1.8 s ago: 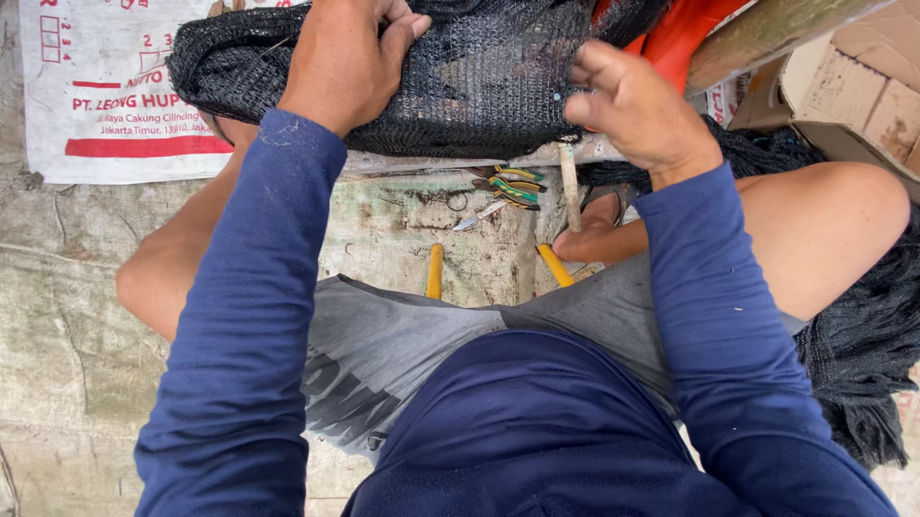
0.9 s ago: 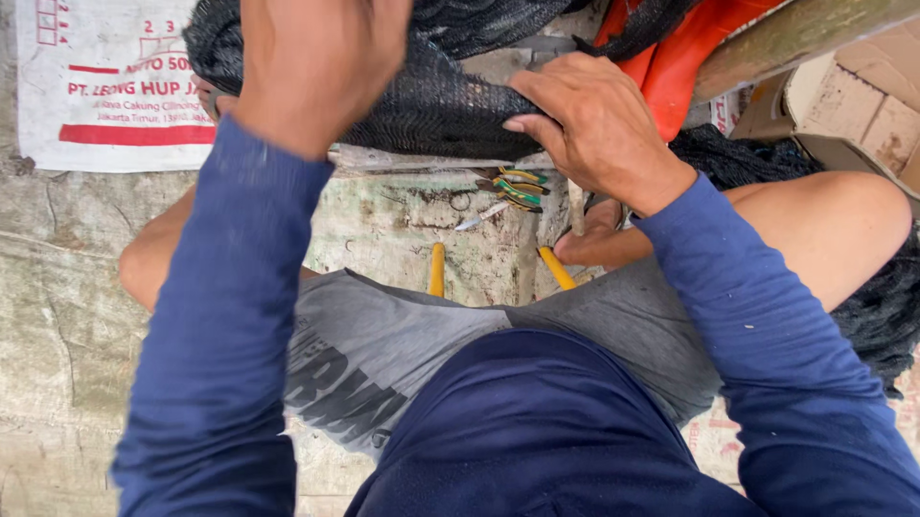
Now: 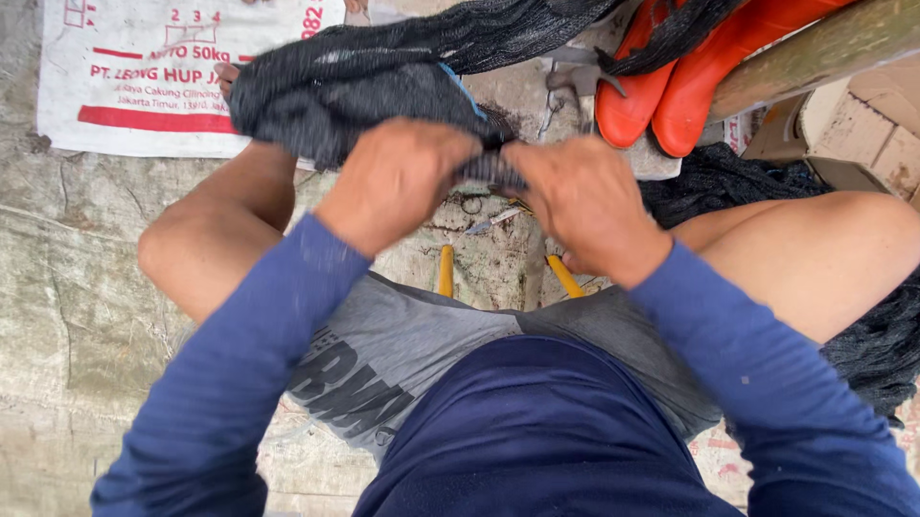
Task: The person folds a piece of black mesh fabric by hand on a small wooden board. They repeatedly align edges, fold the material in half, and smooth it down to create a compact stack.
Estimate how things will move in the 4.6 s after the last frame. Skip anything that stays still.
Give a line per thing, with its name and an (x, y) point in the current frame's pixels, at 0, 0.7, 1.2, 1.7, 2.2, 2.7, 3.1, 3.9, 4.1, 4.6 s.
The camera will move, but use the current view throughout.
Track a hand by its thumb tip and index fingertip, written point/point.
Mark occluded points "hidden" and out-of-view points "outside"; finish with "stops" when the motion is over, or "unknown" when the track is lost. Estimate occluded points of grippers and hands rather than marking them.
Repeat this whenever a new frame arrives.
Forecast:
black mesh fabric: (381, 101) (416, 185) (424, 192) (486, 174) (467, 181) (439, 252) (444, 263) outside outside outside
slatted wooden board: (417, 144) (490, 230) (494, 232) (450, 204) (457, 190) (438, 238) (443, 242) outside outside outside
left hand: (456, 172)/(469, 150) (407, 239)/(389, 191) (421, 170)/(397, 118) (449, 160)/(428, 100) (484, 382)/(485, 324) (248, 163)/(252, 177) (318, 213)/(330, 227) outside (118, 207)/(53, 107) (195, 210)/(141, 122)
right hand: (520, 192)/(510, 158) (512, 306)/(492, 262) (510, 301)/(492, 258) (523, 271)/(518, 235) (552, 215)/(538, 158) (525, 303)/(515, 281) (534, 296)/(526, 269) (688, 28)/outside outside outside

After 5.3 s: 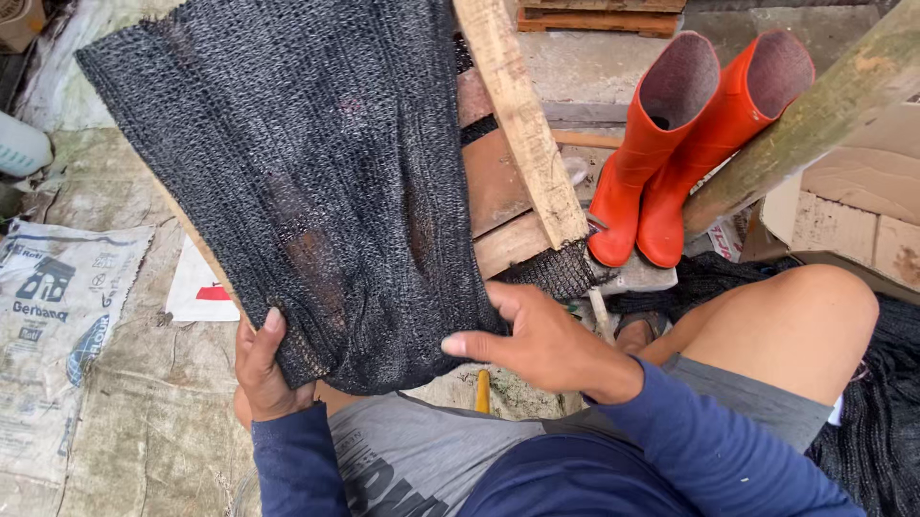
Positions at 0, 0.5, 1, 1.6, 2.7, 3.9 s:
black mesh fabric: (316, 187) (334, 208) (330, 169) (336, 177) (391, 201) (397, 203)
slatted wooden board: (374, 172) (348, 175) (348, 158) (358, 170) (405, 195) (403, 203)
left hand: (276, 313)/(275, 271) (255, 303)/(256, 261) (268, 316)/(273, 268) (279, 328)/(275, 282) (305, 351)/(301, 310) (306, 346)/(311, 300)
right hand: (452, 348)/(441, 320) (568, 405)/(586, 391) (538, 142)/(522, 100) (503, 75)/(499, 80) (558, 8)/(534, 27) (590, 47)/(579, 57)

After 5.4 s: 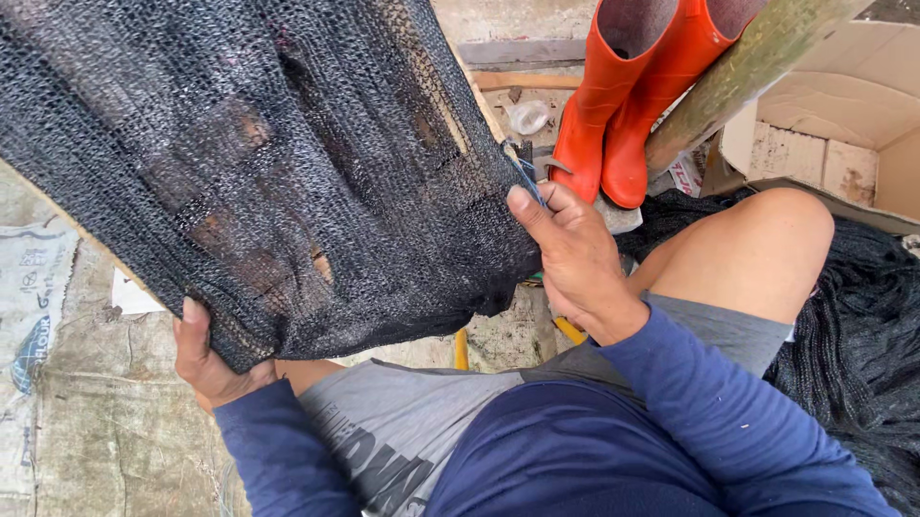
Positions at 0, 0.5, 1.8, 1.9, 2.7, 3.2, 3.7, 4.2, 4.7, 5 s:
black mesh fabric: (280, 172) (287, 177) (409, 257) (405, 255) (418, 311) (385, 333) (360, 327) (355, 319) (367, 299) (356, 274)
slatted wooden board: (280, 165) (287, 170) (408, 252) (405, 250) (368, 216) (325, 235) (313, 239) (297, 240) (317, 202) (298, 163)
left hand: (186, 302)/(197, 257) (173, 306)/(196, 259) (260, 279)/(298, 262) (250, 270)/(248, 262) (371, 271)/(351, 245) (331, 273)/(315, 255) (301, 276)/(289, 256) (316, 272)/(282, 253) (330, 228)/(296, 216) (305, 185)/(274, 177)
right hand: (520, 197)/(506, 197) (529, 178)/(519, 171) (517, 233)/(505, 241) (503, 234)/(491, 239) (397, 257)/(400, 260) (345, 282)/(353, 279) (327, 287)/(329, 280) (318, 276)/(315, 268) (337, 234)/(339, 238) (349, 219)/(346, 183)

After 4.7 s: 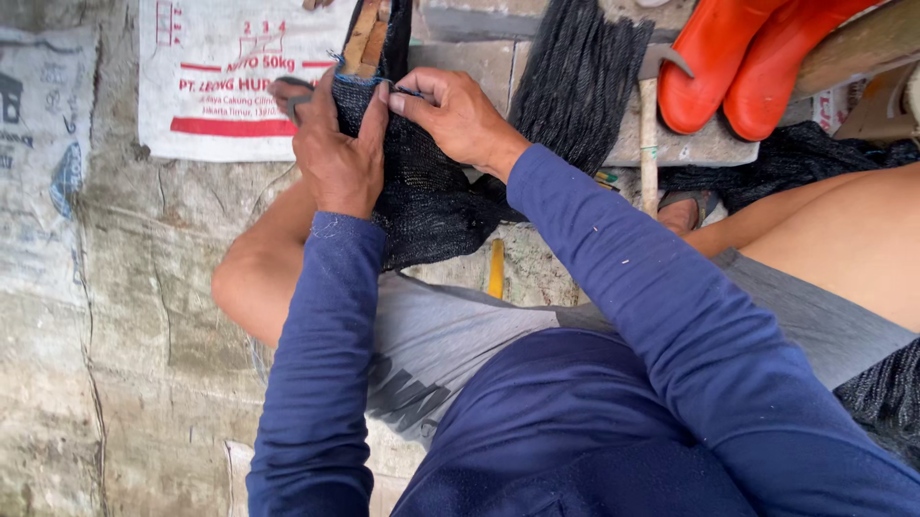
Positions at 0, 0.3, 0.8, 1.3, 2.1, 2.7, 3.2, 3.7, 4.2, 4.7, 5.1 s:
black mesh fabric: (417, 194) (416, 170) (405, 180) (442, 222) (444, 299) (426, 369) (415, 480) (442, 409) (446, 367) (469, 342) (478, 330)
slatted wooden board: (367, 43) outside (327, 37) (314, 57) (356, 164) (441, 228) (446, 264) (470, 258) (452, 226) (460, 217) (470, 219)
left hand: (381, 87)/(337, 62) (359, 14)/outside (142, 25)/(195, 75) (124, 98)/(189, 122) (35, 310)/(152, 242) (115, 341)/(202, 286) (209, 364)/(260, 317) (210, 362)/(261, 305) (148, 363)/(211, 286) (130, 349)/(201, 276) (127, 348)/(204, 276)
right hand: (389, 97)/(389, 102) (418, 86)/(417, 20) (523, 205)/(523, 176) (624, 154)/(650, 125) (670, 146)/(719, 113) (532, 320)/(506, 236) (363, 469)/(400, 407) (483, 367)/(508, 316) (594, 382)/(584, 325) (675, 299)/(669, 250) (715, 155)/(732, 120)

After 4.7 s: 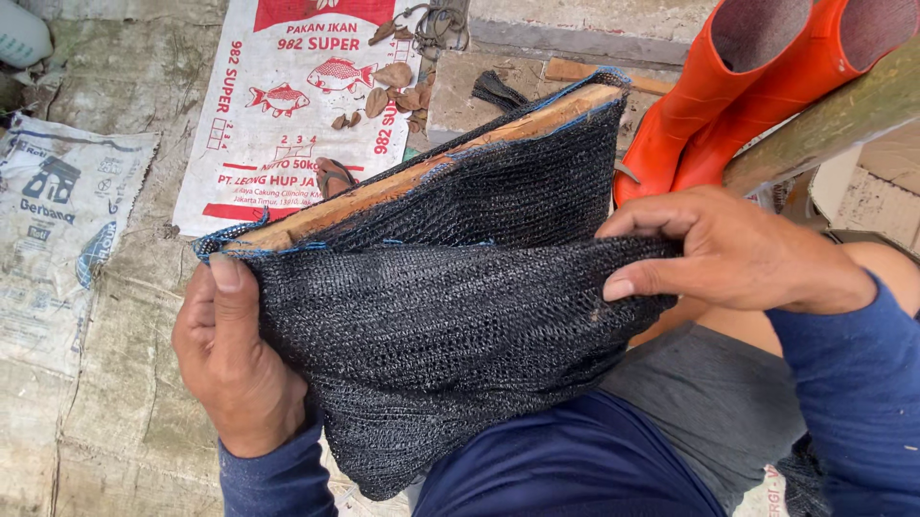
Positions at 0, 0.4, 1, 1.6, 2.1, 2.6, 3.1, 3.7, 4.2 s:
black mesh fabric: (446, 309) (451, 293) (452, 285) (452, 281) (486, 285) (480, 289) (480, 283) (497, 262) (506, 267)
slatted wooden board: (438, 208) (447, 214) (442, 213) (448, 194) (456, 182) (462, 172) (457, 164) (461, 157) (477, 126)
left hand: (220, 260)/(266, 236) (218, 260)/(266, 240) (211, 253)/(194, 205) (260, 221)/(252, 217) (480, 179)/(428, 106) (502, 161)/(425, 162) (493, 157)/(420, 159) (492, 160)/(425, 161) (480, 162)/(435, 139)
right hand: (612, 293)/(607, 262) (614, 179)/(622, 158) (638, 134)/(635, 125) (626, 124)/(628, 117) (587, 125)/(588, 118) (570, 158)/(594, 141) (633, 159)/(628, 151) (623, 87)/(621, 84) (611, 63)/(551, 54)

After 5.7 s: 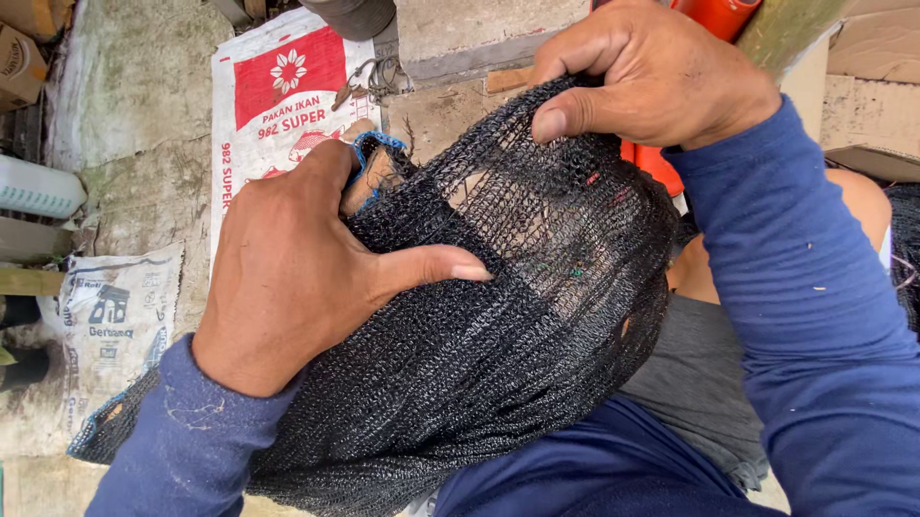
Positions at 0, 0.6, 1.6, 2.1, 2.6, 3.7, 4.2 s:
black mesh fabric: (460, 330) (461, 321) (465, 369) (371, 308) (354, 213) (452, 277) (458, 272)
slatted wooden board: (359, 215) (378, 264) (385, 242) (331, 293) (364, 230) (455, 282) (460, 277)
left hand: (470, 271)/(339, 210) (375, 163)/(368, 219) (491, 279)/(378, 151) (278, 198)/(199, 179) (83, 172)/(126, 159) (282, 221)/(306, 224) (314, 196)/(324, 217)
right hand: (538, 135)/(536, 124) (542, 105)/(533, 99) (404, 205)/(377, 198) (409, 218)/(369, 218) outside/(640, 26) unknown

